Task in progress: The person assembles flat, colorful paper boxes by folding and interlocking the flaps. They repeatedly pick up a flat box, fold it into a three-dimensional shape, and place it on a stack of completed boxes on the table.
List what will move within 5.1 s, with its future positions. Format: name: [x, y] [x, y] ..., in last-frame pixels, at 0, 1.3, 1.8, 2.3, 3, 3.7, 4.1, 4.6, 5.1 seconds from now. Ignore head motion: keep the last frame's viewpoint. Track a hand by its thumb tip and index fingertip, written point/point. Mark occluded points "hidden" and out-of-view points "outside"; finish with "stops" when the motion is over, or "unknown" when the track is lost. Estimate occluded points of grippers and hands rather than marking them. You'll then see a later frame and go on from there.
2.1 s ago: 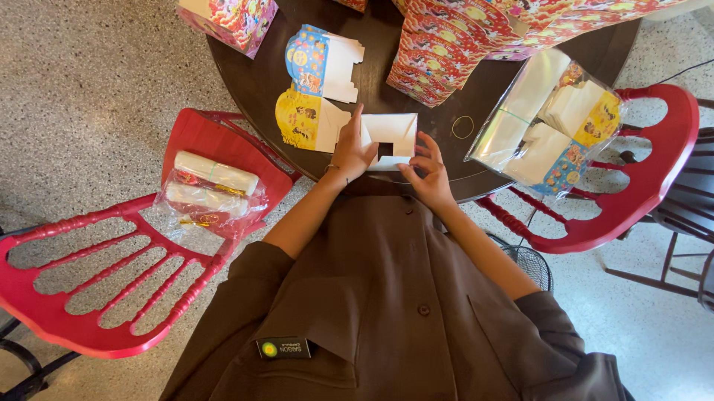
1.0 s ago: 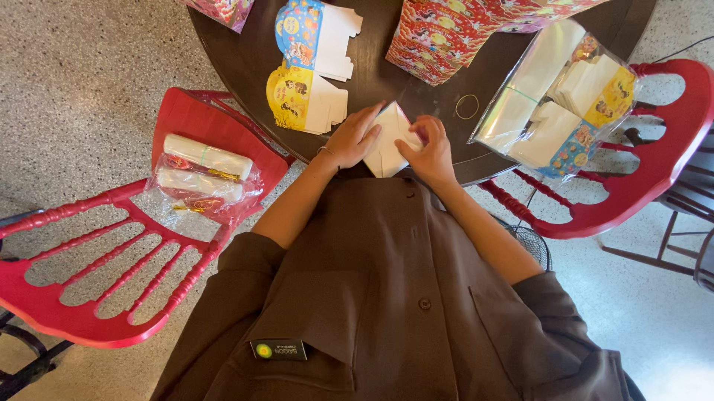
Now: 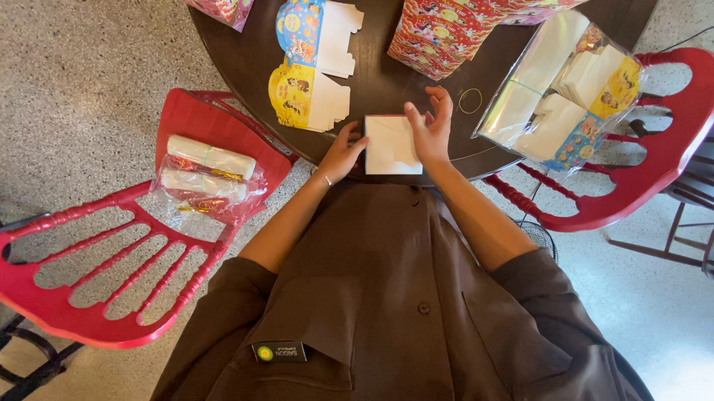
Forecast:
red and pink paper box: [393, 144] [389, 166] [378, 165] [379, 168] [438, 144] outside outside outside outside
left hand: [366, 140]/[358, 125] [382, 152]/[384, 143] [364, 150]/[364, 138] [360, 147]/[358, 134] [393, 83]/[377, 27] [498, 25]/outside [498, 24]/outside [341, 92]/[300, 59] [360, 106]/[317, 55]
right hand: [409, 111]/[430, 93] [405, 162]/[415, 130] [388, 162]/[393, 127] [395, 129]/[381, 124] [468, 183]/[468, 172] outside outside [481, 132]/[473, 126] [413, 185]/[409, 181]

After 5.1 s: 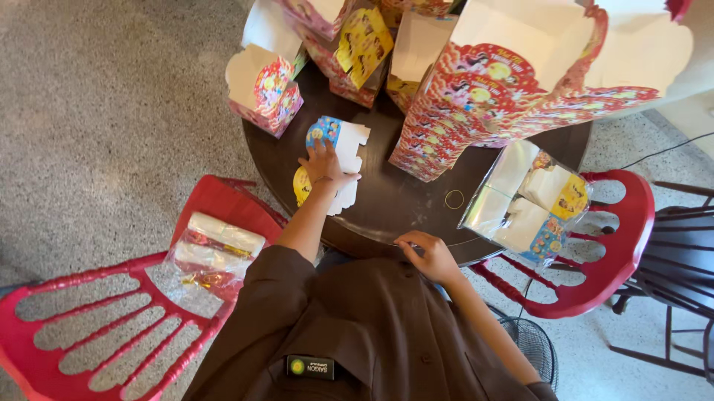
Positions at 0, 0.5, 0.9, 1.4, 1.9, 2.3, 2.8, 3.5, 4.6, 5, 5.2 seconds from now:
blue and white paper box: [338, 143] [338, 143] [338, 142] [324, 177] [352, 196] [360, 196] [378, 198] [382, 256] [390, 227] [387, 214] [387, 219]
left hand: [359, 177]/[325, 136] [338, 175]/[323, 140] [337, 166]/[322, 143] [331, 168]/[313, 140] [356, 203]/[356, 175] [374, 218]/[371, 189] [377, 190]/[376, 189] [343, 263]/[357, 247] [373, 220]/[376, 196] [374, 202]/[368, 189] [377, 198]/[378, 189]
right hand: [403, 244]/[400, 240] [398, 240]/[395, 237] [400, 236]/[397, 233] [391, 214]/[392, 188] [364, 214]/[369, 173] [362, 211]/[375, 160] [384, 192]/[382, 166] [428, 268]/[409, 252] [398, 229]/[405, 210] [402, 206]/[404, 193] [405, 201]/[401, 194]

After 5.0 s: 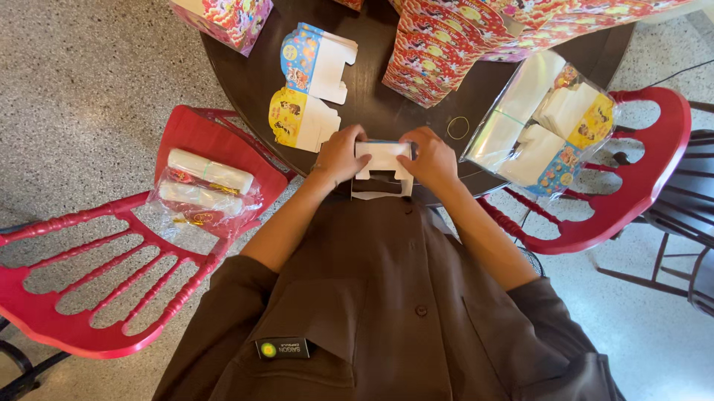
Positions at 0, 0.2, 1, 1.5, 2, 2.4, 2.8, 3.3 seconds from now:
blue and white paper box: [383, 169] [383, 173] [385, 160] [387, 162] [389, 146] [389, 143] [391, 148] [415, 151]
left hand: [370, 156]/[364, 141] [375, 151]/[376, 141] [372, 170]/[355, 132] [364, 166]/[341, 130] [374, 164]/[359, 139] [384, 159]/[363, 130] [383, 165]/[359, 138] [396, 161]/[375, 155]
right hand: [401, 160]/[404, 145] [405, 154]/[401, 146] [399, 169]/[418, 175] [420, 170]/[427, 158] [400, 167]/[405, 164] [404, 159]/[405, 174] [400, 158]/[416, 165] [431, 173]/[436, 166]

